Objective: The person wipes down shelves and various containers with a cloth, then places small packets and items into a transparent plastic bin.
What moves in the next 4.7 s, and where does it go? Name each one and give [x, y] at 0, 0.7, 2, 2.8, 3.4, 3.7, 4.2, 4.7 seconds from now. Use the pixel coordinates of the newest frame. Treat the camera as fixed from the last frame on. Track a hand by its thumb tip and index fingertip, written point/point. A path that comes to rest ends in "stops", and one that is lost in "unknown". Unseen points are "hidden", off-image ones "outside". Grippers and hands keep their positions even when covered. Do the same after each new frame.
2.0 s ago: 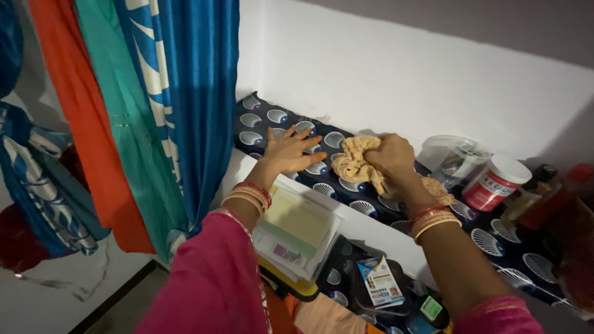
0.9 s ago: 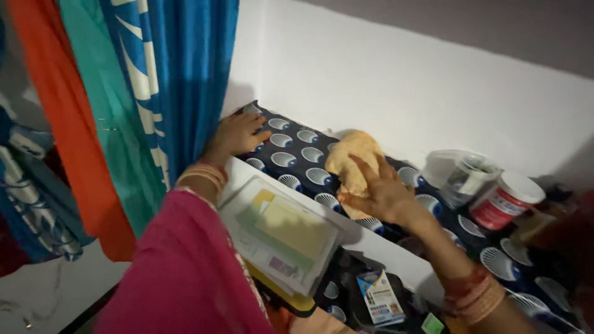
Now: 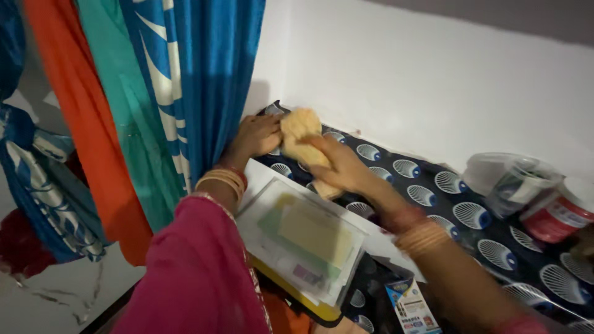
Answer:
peach patterned cloth: [304, 139] [358, 164] [401, 169] [485, 220] [558, 272] [591, 317] [437, 333] [403, 290]
left hand: [285, 131]/[286, 125] [311, 143]/[303, 128] [364, 174]/[354, 146] [453, 222]/[441, 189] [425, 197]/[419, 169] [372, 172]/[362, 152] [373, 257]/[339, 220] [356, 288]/[370, 298]
right hand: [313, 171]/[302, 140] [358, 196]/[361, 159] [394, 203]/[408, 168] [495, 264]/[497, 217] [573, 329]/[576, 277] outside outside [389, 315]/[402, 288]

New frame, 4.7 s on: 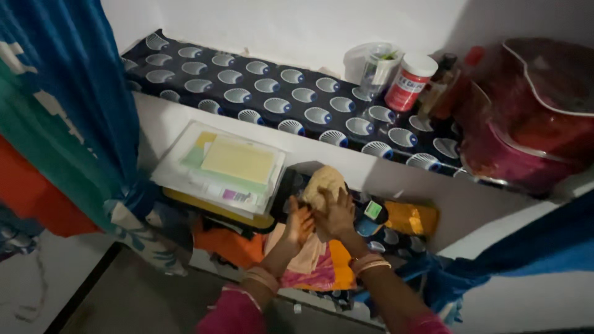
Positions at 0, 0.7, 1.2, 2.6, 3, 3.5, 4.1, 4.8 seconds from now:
peach patterned cloth: [324, 186] [321, 186] [306, 194] [296, 173] [300, 184] [269, 198] [235, 91] [236, 93]
small blue and white carton: hidden hidden hidden [278, 190] [271, 179] [235, 191] [189, 70] [165, 60]
left hand: [290, 200]/[307, 206] [293, 187]/[314, 199] [283, 189]/[305, 184] [276, 181]/[286, 177] [289, 173]/[290, 166] [227, 161]/[246, 156] [213, 79]/[162, 48] [192, 61]/[169, 61]
right hand: [317, 209]/[322, 185] [314, 208]/[323, 185] [302, 217]/[312, 193] [293, 197]/[299, 169] [309, 180]/[293, 173] [276, 215]/[271, 193] [238, 119]/[233, 85] [233, 110]/[235, 79]

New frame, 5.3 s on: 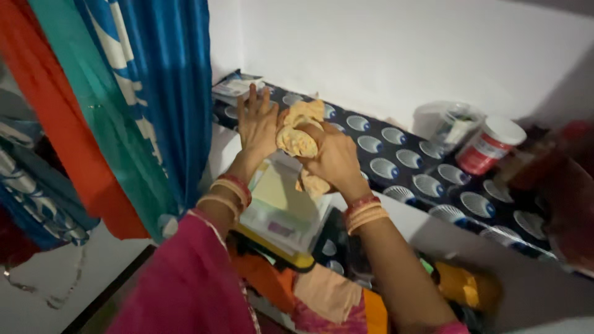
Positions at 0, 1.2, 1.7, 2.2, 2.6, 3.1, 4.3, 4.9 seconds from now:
peach patterned cloth: [301, 135] [373, 250] [351, 234] [354, 253] [380, 246] [353, 231] [367, 245] [369, 248]
left hand: [286, 112]/[274, 105] [347, 272]/[345, 259] [344, 267]/[340, 251] [347, 266]/[342, 248] [349, 271]/[338, 239] [353, 271]/[341, 226] [349, 266]/[346, 238] [344, 270]/[345, 239]
right hand: [297, 158]/[300, 126] [365, 271]/[376, 247] [344, 249]/[351, 229] [360, 263]/[350, 244] [353, 258]/[359, 247] [359, 243]/[352, 233] [356, 270]/[365, 245] [361, 261]/[368, 250]

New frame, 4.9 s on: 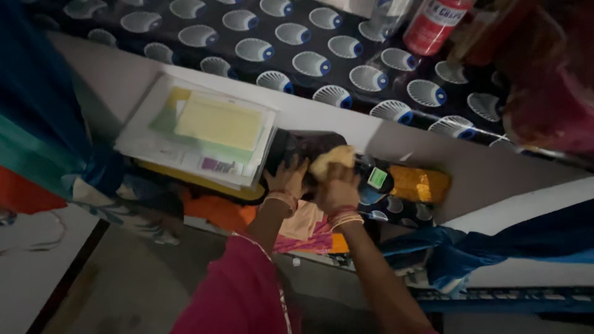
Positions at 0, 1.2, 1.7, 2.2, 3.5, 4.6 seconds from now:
peach patterned cloth: [332, 163] [340, 155] [328, 142] [335, 163] [296, 187] [298, 208]
small green packet: [377, 178] [377, 178] [377, 178] [377, 178] [359, 187] hidden
left hand: [311, 190]/[308, 159] [308, 193]/[302, 140] [312, 185]/[301, 142] [316, 182]/[303, 148] [283, 180]/[284, 165] [302, 208]/[300, 185]
right hand: [325, 179]/[331, 166] [329, 174]/[335, 160] [318, 149]/[326, 125] [321, 165]/[329, 163] [360, 201]/[368, 177] [371, 197]/[387, 162]

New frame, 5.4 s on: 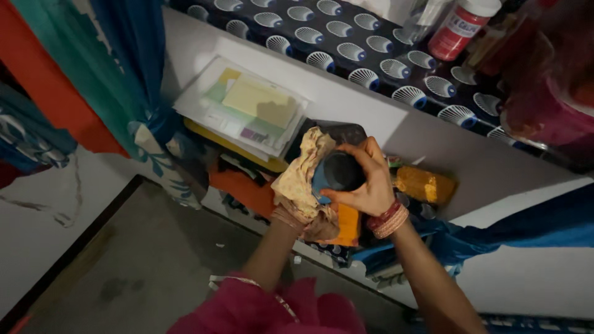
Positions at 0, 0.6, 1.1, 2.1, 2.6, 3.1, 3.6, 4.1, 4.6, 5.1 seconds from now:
peach patterned cloth: [301, 181] [291, 181] [334, 160] [335, 160] [279, 185] [280, 181] [279, 175] [297, 201] [300, 231] [313, 235]
blue jar: [329, 180] [321, 176] hidden hidden [316, 169] [314, 171] [362, 159] [356, 161] [304, 177] [290, 159]
black round lid: [343, 172] [333, 166] hidden hidden [342, 160] [334, 170] [335, 154] [328, 155] [325, 176] [308, 176]
left hand: [325, 177]/[321, 152] [318, 184]/[309, 154] [337, 166]/[325, 131] [345, 169]/[323, 135] [300, 186]/[296, 161] [286, 188]/[290, 159] [287, 175]/[290, 147] [316, 202]/[303, 141] [296, 159]/[308, 155] [283, 152]/[303, 150]
right hand: [324, 194]/[340, 150] [313, 200]/[331, 138] [340, 153]/[350, 126] [320, 172]/[359, 128] [318, 179]/[347, 124] [318, 202]/[336, 144] [366, 184]/[356, 139] [372, 176]/[344, 146] [300, 205]/[329, 147] [292, 193]/[318, 145]

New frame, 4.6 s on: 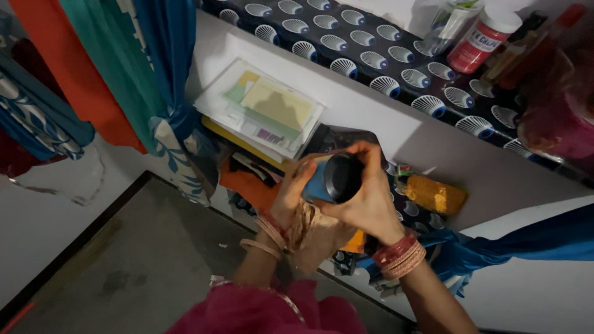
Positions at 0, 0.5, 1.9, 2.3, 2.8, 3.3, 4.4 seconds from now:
peach patterned cloth: [312, 232] [325, 237] [325, 225] [325, 226] [325, 226] [322, 219] [331, 226]
blue jar: [319, 179] [305, 160] [300, 165] [299, 166] [299, 168] [301, 168] [310, 167]
black round lid: [343, 177] [326, 177] [323, 173] [322, 173] [323, 174] [339, 170] hidden
left hand: [312, 161]/[323, 158] [300, 153]/[318, 153] [298, 153]/[308, 153] [295, 156]/[307, 157] [291, 159]/[303, 154] [279, 153]/[287, 149] [287, 149]/[300, 147]
right hand: [317, 205]/[348, 150] [308, 193]/[337, 147] [310, 192]/[334, 154] [306, 190]/[331, 154] [305, 192]/[335, 157] [315, 192]/[344, 154] [338, 153]/[336, 152]

